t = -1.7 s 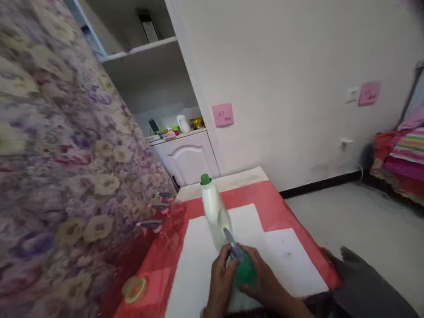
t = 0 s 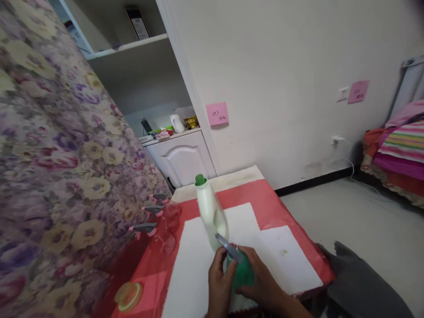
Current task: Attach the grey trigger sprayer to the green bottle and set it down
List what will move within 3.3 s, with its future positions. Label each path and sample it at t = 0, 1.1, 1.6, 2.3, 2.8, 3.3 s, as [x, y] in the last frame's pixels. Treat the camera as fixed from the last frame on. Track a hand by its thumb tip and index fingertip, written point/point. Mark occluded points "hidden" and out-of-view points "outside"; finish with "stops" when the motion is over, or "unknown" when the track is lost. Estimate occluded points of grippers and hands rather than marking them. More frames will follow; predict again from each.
grey trigger sprayer: [228, 248] [213, 247] [213, 247] [210, 262] [190, 281] [203, 270]
left hand: [235, 258]/[234, 247] [224, 256]/[219, 243] [223, 260]/[219, 240] [216, 273]/[216, 252] [188, 292]/[190, 271] [190, 284]/[201, 269]

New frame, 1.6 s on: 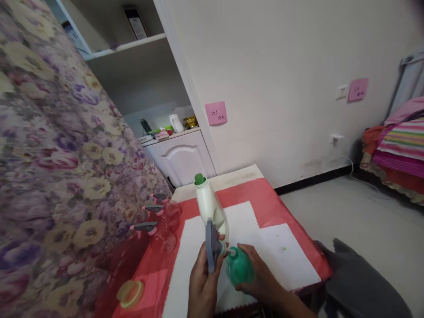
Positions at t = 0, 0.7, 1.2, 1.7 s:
grey trigger sprayer: [212, 245] [209, 259] [190, 278] [204, 268]
left hand: [222, 257]/[218, 238] [215, 269]/[215, 250] [188, 289]/[190, 268] [191, 281]/[201, 266]

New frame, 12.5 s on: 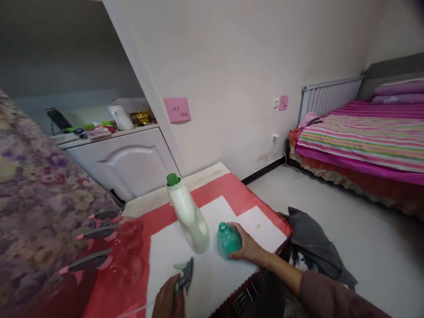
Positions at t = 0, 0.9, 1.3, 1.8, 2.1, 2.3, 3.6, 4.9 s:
green spray bottle: [229, 241] [230, 250] [230, 250] [230, 251] [231, 250] [231, 250] [234, 256] [230, 250]
grey trigger sprayer: hidden [166, 255] [194, 234] [215, 228] [220, 229] [219, 229] stops
right hand: [230, 261]/[229, 224] [233, 270]/[228, 231] [233, 270]/[228, 231] [233, 269]/[227, 231] [233, 271]/[227, 232] [232, 271]/[227, 232] [225, 244]/[220, 239] [224, 245]/[226, 236]

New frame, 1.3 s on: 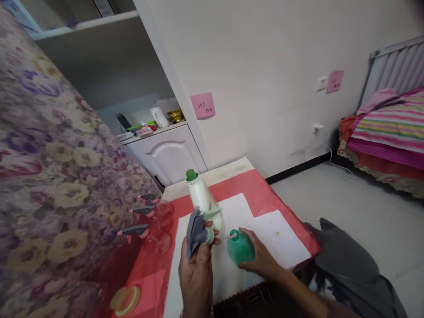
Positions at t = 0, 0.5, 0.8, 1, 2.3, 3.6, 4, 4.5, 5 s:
green spray bottle: [240, 248] [240, 249] [242, 248] [241, 248] [239, 257] [237, 251] [240, 251] stops
grey trigger sprayer: [197, 231] [224, 226] [230, 227] stops
left hand: [205, 241]/[197, 223] [229, 234]/[225, 225] [234, 236]/[231, 230] [234, 236]/[230, 231] [233, 247]/[232, 237] [229, 233]/[230, 235] [230, 230]/[231, 235] stops
right hand: [241, 268]/[240, 230] [241, 267]/[240, 229] [241, 268]/[240, 230] [240, 269]/[239, 230] [232, 243]/[228, 238] [232, 244]/[235, 236] [234, 242]/[231, 237] stops

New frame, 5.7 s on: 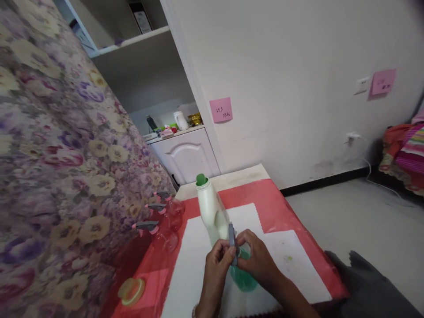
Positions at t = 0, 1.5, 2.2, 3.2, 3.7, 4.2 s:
left hand: [237, 247]/[236, 251] [237, 249]/[238, 250] [238, 249]/[237, 250] [237, 247]/[236, 253] [233, 245]/[235, 250] [233, 263]/[234, 249]
right hand: [237, 257]/[239, 249] [237, 260]/[236, 253] [238, 261]/[235, 250] [236, 261]/[236, 251] [238, 273]/[235, 248] [244, 279]/[238, 245]

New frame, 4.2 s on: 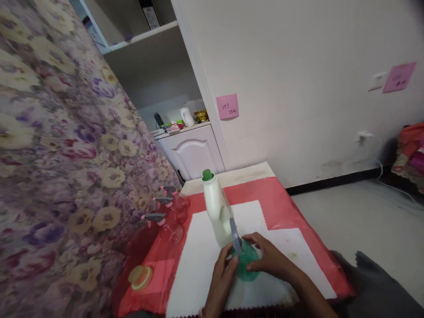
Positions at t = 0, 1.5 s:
green spray bottle: [246, 262] [193, 274]
grey trigger sprayer: [235, 236] [184, 248]
left hand: [237, 255]/[238, 243] [199, 286]/[186, 260]
right hand: [247, 271]/[242, 238] [244, 287]/[238, 268]

